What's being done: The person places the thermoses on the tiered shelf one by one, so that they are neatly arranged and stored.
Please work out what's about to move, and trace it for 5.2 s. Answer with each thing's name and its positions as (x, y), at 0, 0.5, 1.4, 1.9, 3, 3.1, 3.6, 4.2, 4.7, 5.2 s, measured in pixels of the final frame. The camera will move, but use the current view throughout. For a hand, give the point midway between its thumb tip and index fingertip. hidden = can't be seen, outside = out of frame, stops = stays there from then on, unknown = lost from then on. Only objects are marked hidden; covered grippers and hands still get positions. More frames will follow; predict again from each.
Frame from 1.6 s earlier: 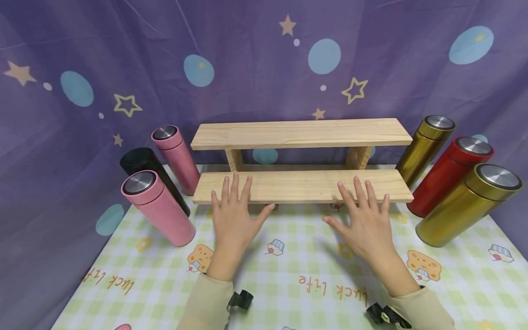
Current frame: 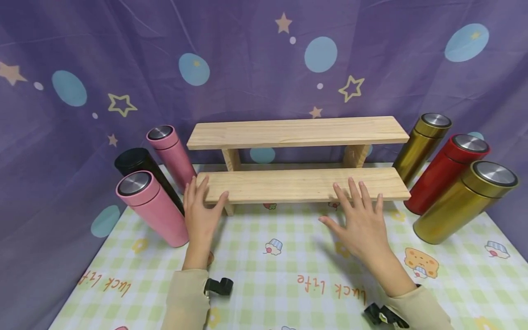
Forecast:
gold thermos: (464, 203) (464, 203) (464, 203) (464, 203) (464, 203) (464, 203) (464, 203) (461, 202) (463, 198) (456, 189)

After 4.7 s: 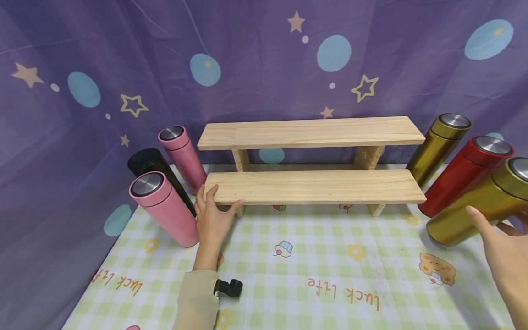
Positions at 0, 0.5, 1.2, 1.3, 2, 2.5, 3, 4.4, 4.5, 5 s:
gold thermos: (486, 203) (479, 194) (462, 175) (459, 171) (417, 154) (398, 147) (394, 139) (393, 88) (395, 83) (381, 79)
right hand: (489, 200) (478, 193) (463, 173) (460, 169) (419, 151) (400, 140) (395, 130) (394, 72) (395, 67) (382, 61)

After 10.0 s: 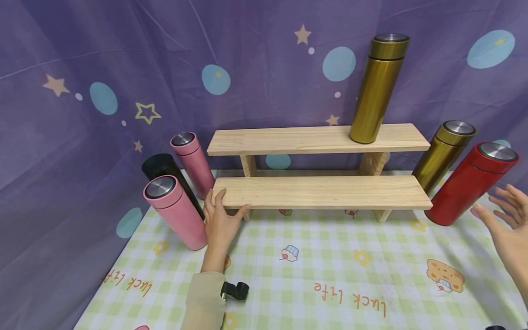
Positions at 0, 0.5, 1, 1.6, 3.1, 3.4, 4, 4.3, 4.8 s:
red thermos: (470, 183) (470, 183) (470, 183) (463, 181) (467, 169) (469, 164) hidden (445, 151) (419, 145)
right hand: (489, 195) (484, 189) (475, 183) (468, 180) (480, 170) (488, 165) (474, 153) (450, 149) (418, 141)

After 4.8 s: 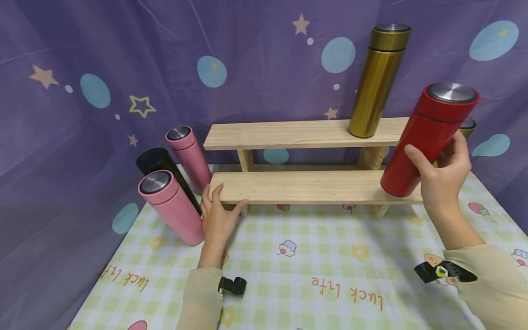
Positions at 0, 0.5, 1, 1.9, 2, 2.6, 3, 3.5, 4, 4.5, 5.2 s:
red thermos: (428, 139) (401, 136) (384, 131) (364, 113) (362, 110) (350, 93) (343, 87) (332, 85) (326, 85) stops
right hand: (418, 136) (392, 132) (374, 126) (354, 106) (352, 103) (343, 84) (336, 77) (326, 76) (319, 74) (317, 75) (321, 81)

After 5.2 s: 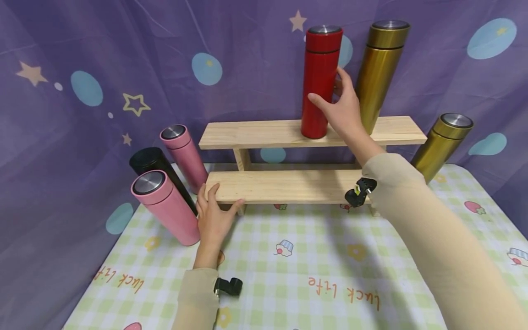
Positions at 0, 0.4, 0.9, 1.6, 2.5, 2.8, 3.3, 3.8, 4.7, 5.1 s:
right hand: (318, 79) (328, 95) (343, 124) (372, 147) (411, 166) (422, 169) (436, 169) (442, 164) (444, 153) (438, 150)

